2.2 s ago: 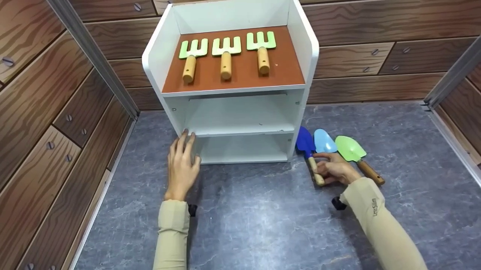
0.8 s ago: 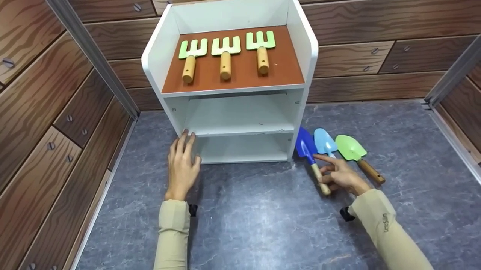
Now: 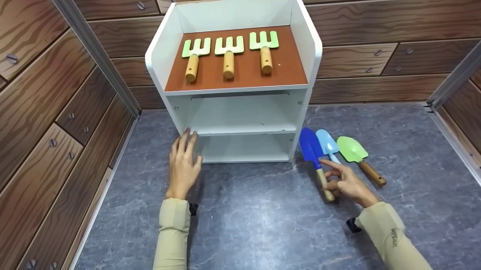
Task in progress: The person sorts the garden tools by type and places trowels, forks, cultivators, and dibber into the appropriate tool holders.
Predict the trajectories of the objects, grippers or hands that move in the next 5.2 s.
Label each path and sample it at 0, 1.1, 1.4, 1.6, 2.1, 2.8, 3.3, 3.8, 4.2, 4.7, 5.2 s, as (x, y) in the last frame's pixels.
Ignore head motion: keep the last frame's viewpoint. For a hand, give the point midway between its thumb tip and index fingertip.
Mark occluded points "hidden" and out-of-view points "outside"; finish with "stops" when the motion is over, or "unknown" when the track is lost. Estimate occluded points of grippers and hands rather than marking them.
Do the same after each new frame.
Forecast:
dark blue trowel with wooden handle: (316, 163) (314, 160) (311, 160) (307, 160) (294, 156) (282, 149) (269, 145) (256, 143) (248, 140) (237, 134) (222, 127)
right hand: (328, 176) (323, 174) (320, 175) (318, 174) (307, 170) (296, 163) (284, 159) (273, 157) (265, 153) (253, 149) (235, 142)

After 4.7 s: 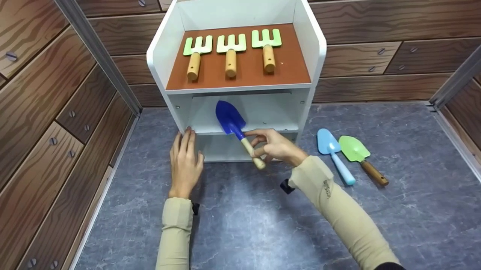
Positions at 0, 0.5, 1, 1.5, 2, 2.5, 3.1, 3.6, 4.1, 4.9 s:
dark blue trowel with wooden handle: (238, 133) (224, 126) (213, 120) (204, 116) stops
right hand: (255, 148) (237, 141) (223, 133) (213, 133) (211, 133) (222, 131) (243, 133) (257, 138) (274, 141) (292, 144)

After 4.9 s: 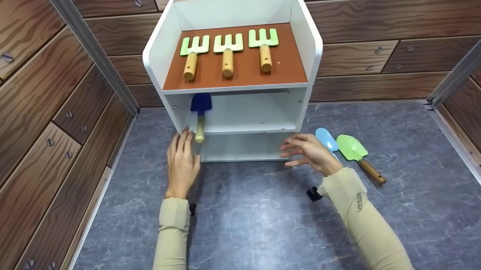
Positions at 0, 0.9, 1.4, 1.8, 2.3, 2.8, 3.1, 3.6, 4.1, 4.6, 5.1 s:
right hand: (290, 144) (328, 146) (338, 149) (345, 152) (349, 157) (343, 160) (335, 165) (335, 168) (336, 162) stops

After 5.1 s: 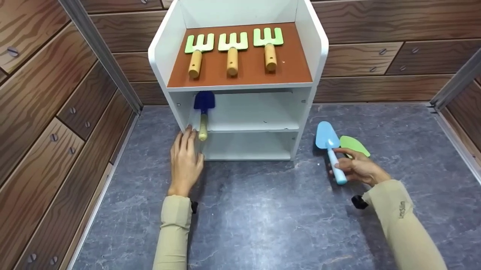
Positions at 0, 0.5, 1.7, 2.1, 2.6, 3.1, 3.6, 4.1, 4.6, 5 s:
light blue trowel: (330, 150) (328, 153) (325, 155) (324, 156) (323, 156) (316, 156) (310, 155) (301, 151) (292, 146) (285, 142)
right hand: (337, 160) (335, 163) (331, 167) (331, 167) (330, 168) (325, 167) (319, 167) (310, 163) (302, 157) (295, 154)

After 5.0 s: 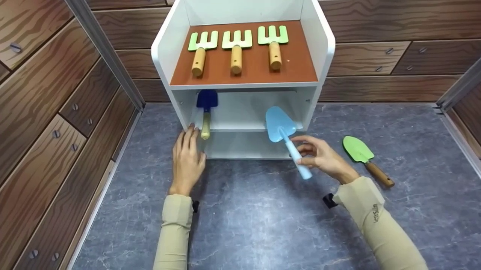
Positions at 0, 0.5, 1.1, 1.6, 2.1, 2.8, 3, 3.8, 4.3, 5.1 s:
light blue trowel: (288, 142) (278, 137) (261, 122) (252, 114) (246, 111) (242, 110) stops
right hand: (298, 154) (290, 149) (274, 137) (262, 125) (252, 119) (246, 121) (246, 121) (255, 123) (263, 126) (280, 134)

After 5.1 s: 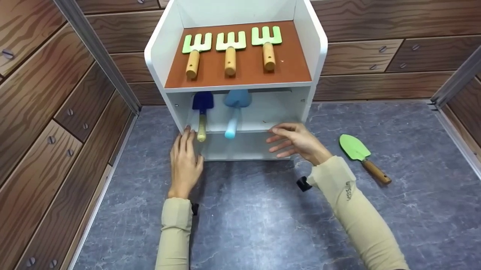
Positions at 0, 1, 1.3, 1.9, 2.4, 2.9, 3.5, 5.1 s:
right hand: (276, 134) (292, 142) (299, 145) (315, 146) (327, 146) (338, 147) (348, 150) unknown

